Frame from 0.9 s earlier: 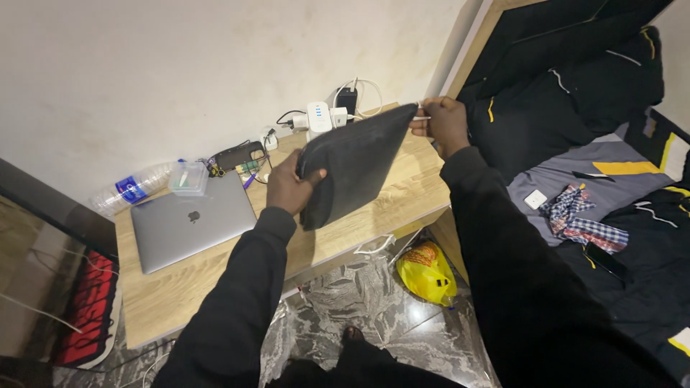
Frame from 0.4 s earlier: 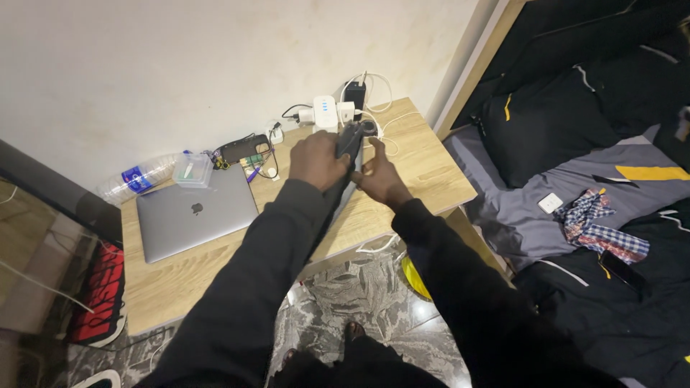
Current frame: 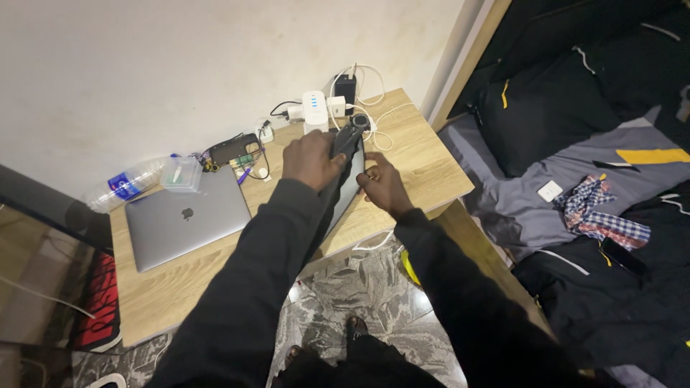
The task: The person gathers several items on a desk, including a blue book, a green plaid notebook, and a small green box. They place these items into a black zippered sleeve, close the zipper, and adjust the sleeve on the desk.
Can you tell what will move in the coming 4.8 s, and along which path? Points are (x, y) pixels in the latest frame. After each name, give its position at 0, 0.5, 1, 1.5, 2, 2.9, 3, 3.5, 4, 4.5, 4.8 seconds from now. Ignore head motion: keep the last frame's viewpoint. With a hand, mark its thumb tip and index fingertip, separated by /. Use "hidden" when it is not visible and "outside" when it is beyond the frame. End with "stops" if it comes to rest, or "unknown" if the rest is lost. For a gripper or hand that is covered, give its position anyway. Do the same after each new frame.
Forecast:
black zippered sleeve with green sticker: (340, 189) (344, 221) (330, 177) (329, 194) (337, 196) (325, 197) (321, 189) (300, 201) (315, 211) (299, 220) (311, 190)
left hand: (341, 160)/(330, 147) (316, 198)/(294, 184) (297, 183)/(290, 155) (314, 197)/(307, 186) (303, 205)/(308, 183) (289, 218)/(280, 202) (286, 213)/(278, 199) (287, 195)/(287, 192) (285, 209)/(286, 204) (273, 206)/(264, 198) (260, 184)/(264, 184)
right hand: (356, 176)/(360, 156) (381, 214)/(377, 195) (369, 179)/(374, 165) (347, 186)/(363, 158) (309, 187)/(316, 156) (379, 187)/(369, 185) (365, 192)/(362, 185) (297, 215)/(301, 189) (330, 173)/(338, 146) (342, 291)/(341, 231) (364, 214)/(368, 204)

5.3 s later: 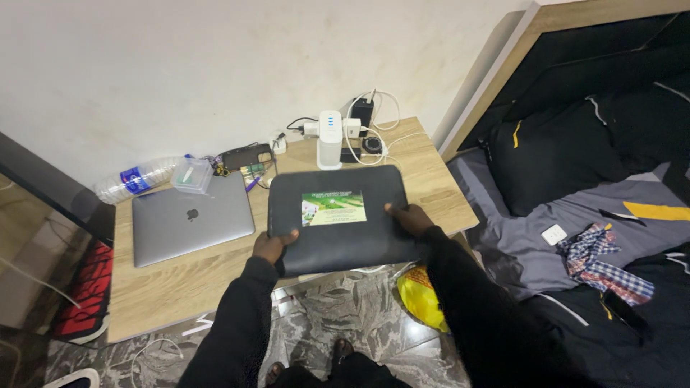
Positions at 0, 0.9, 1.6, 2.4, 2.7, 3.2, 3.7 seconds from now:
black zippered sleeve with green sticker: (343, 220) (355, 215) (358, 191) (342, 217) (342, 222) (338, 214) (338, 214)
left hand: (296, 233)/(286, 232) (296, 229)/(287, 212) (306, 210)/(295, 198) (312, 255)/(291, 246) (308, 260)/(285, 248) (310, 178)/(329, 212) (295, 171)/(313, 218)
right hand: (389, 210)/(400, 223) (418, 204)/(401, 205) (417, 215)/(415, 213) (396, 222)/(407, 219) (395, 230)/(407, 225) (360, 178)/(353, 204) (358, 162)/(354, 207)

